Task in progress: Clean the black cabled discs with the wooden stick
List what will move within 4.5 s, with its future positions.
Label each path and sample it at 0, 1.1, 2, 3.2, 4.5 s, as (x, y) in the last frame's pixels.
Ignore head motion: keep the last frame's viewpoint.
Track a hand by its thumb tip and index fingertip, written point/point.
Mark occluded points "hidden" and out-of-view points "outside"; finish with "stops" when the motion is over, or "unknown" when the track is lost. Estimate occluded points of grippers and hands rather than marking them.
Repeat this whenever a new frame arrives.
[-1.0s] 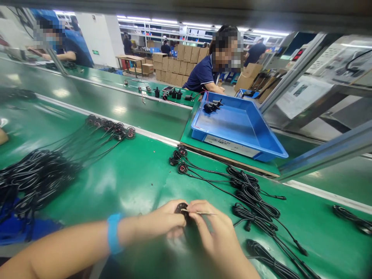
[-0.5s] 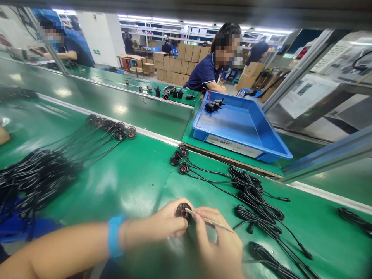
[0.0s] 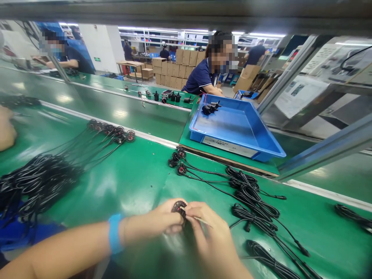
thin wooden stick: (196, 218) (200, 222) (201, 213) (205, 219) (203, 205)
left hand: (183, 225)/(187, 217) (178, 234)/(185, 231) (181, 229)/(189, 224) (181, 225)/(190, 215) (183, 213)/(190, 217)
right hand: (193, 218)/(187, 218) (193, 226)/(189, 220) (195, 216)/(193, 213) (196, 218)/(192, 213) (190, 221)/(191, 226)

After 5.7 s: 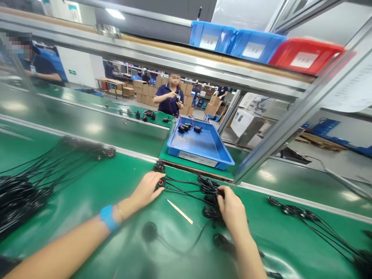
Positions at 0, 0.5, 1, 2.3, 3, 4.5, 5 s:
black cabled disc: (161, 183) (161, 199) (162, 202) (161, 209) (162, 215) (163, 210) (163, 208)
left hand: (162, 188)/(166, 177) (162, 209)/(165, 192) (162, 203)/(168, 195) (161, 202)/(169, 202) (164, 203)/(171, 210) (162, 203)/(169, 204) (163, 207)/(169, 201)
right hand: (220, 195)/(217, 189) (196, 214)/(196, 203) (170, 224)/(168, 211) (177, 218)/(174, 227) (172, 229)/(170, 232) (171, 222)/(169, 217) (175, 222)/(170, 219)

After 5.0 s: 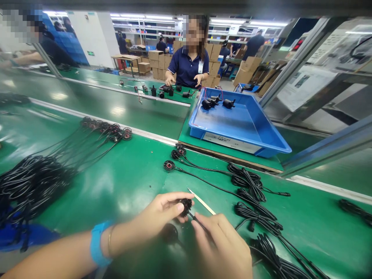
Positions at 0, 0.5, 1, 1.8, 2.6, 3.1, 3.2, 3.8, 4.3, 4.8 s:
black cabled disc: (185, 206) (187, 205) (188, 209) (185, 209) (185, 211) (186, 212) (187, 212) (184, 213) (183, 212) (182, 214)
left hand: (185, 205)/(193, 196) (186, 208)/(193, 195) (188, 213)/(195, 199) (185, 214)/(193, 200) (189, 216)/(196, 203) (185, 215)/(198, 204) (184, 215)/(197, 204) (183, 216)/(194, 204) (184, 221)/(194, 207) (188, 215)/(194, 213)
right hand: (200, 224)/(194, 220) (198, 222)/(194, 222) (199, 222)/(198, 226) (192, 226)/(193, 224) (187, 230)/(188, 228) (193, 227)/(196, 236) (191, 228)/(194, 236) (188, 227)/(191, 234) (187, 228)/(190, 234) (185, 228)/(188, 235)

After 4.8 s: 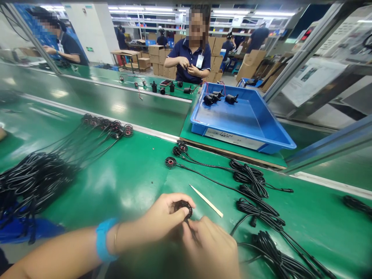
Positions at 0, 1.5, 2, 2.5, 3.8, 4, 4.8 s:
thin wooden stick: (208, 201) (208, 201) (208, 201) (208, 201) (203, 199) (207, 200) (215, 219)
black cabled disc: (184, 210) (188, 208) (182, 211) (186, 211) (190, 204) (187, 200) (185, 204)
left hand: (190, 210)/(196, 208) (186, 203)/(196, 199) (187, 216)/(192, 210) (186, 215)/(195, 214) (192, 218)/(195, 192) (189, 205)/(194, 188) (193, 213)/(194, 200)
right hand: (187, 223)/(190, 230) (190, 224)/(193, 226) (187, 227)/(190, 230) (192, 225)/(192, 224) (210, 204)/(207, 198) (211, 205)/(208, 203) (203, 216)/(198, 212)

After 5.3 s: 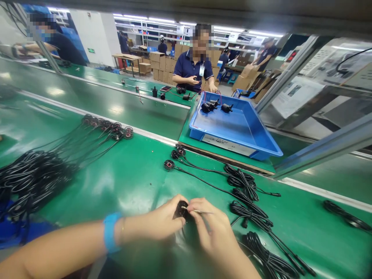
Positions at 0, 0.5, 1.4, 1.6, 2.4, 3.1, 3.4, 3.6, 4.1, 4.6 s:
thin wooden stick: (199, 212) (205, 224) (191, 225) (191, 225) (200, 225) (202, 213) (210, 211) (205, 212) (206, 219) (208, 215)
black cabled disc: (182, 210) (183, 206) (183, 205) (184, 206) (184, 207) (184, 206) stops
left hand: (186, 222)/(192, 211) (188, 221)/(192, 207) (187, 216)/(190, 205) (189, 221)/(191, 208) (183, 223)/(192, 209) (187, 218)/(192, 207) (183, 218)/(190, 204) (183, 218)/(190, 205) (187, 213)/(189, 200) (184, 215)/(188, 201)
right hand: (195, 214)/(188, 211) (195, 221)/(191, 216) (188, 224)/(183, 220) (187, 223)/(182, 219) (191, 223)/(185, 217) (192, 210)/(189, 211) (201, 207)/(199, 207) (195, 209)/(192, 207) (196, 209)/(190, 208) (196, 203)/(189, 207)

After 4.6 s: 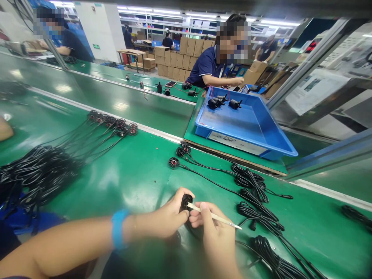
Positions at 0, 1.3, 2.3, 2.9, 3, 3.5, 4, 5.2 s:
thin wooden stick: (214, 216) (212, 214) (209, 209) (211, 212) (209, 211) (209, 206) (211, 206) (207, 206)
left hand: (189, 214)/(193, 200) (191, 211)/(194, 202) (187, 215)/(193, 206) (188, 218)/(193, 208) (187, 219)/(193, 210) (187, 216)/(192, 208) (187, 218)/(192, 209) (189, 216)/(193, 205)
right hand: (202, 203)/(194, 206) (199, 207)/(193, 207) (199, 207)/(191, 205) (200, 212)/(193, 214) (199, 211)/(192, 214) (200, 206)/(192, 208) (201, 207)/(194, 208) (197, 204)/(193, 206)

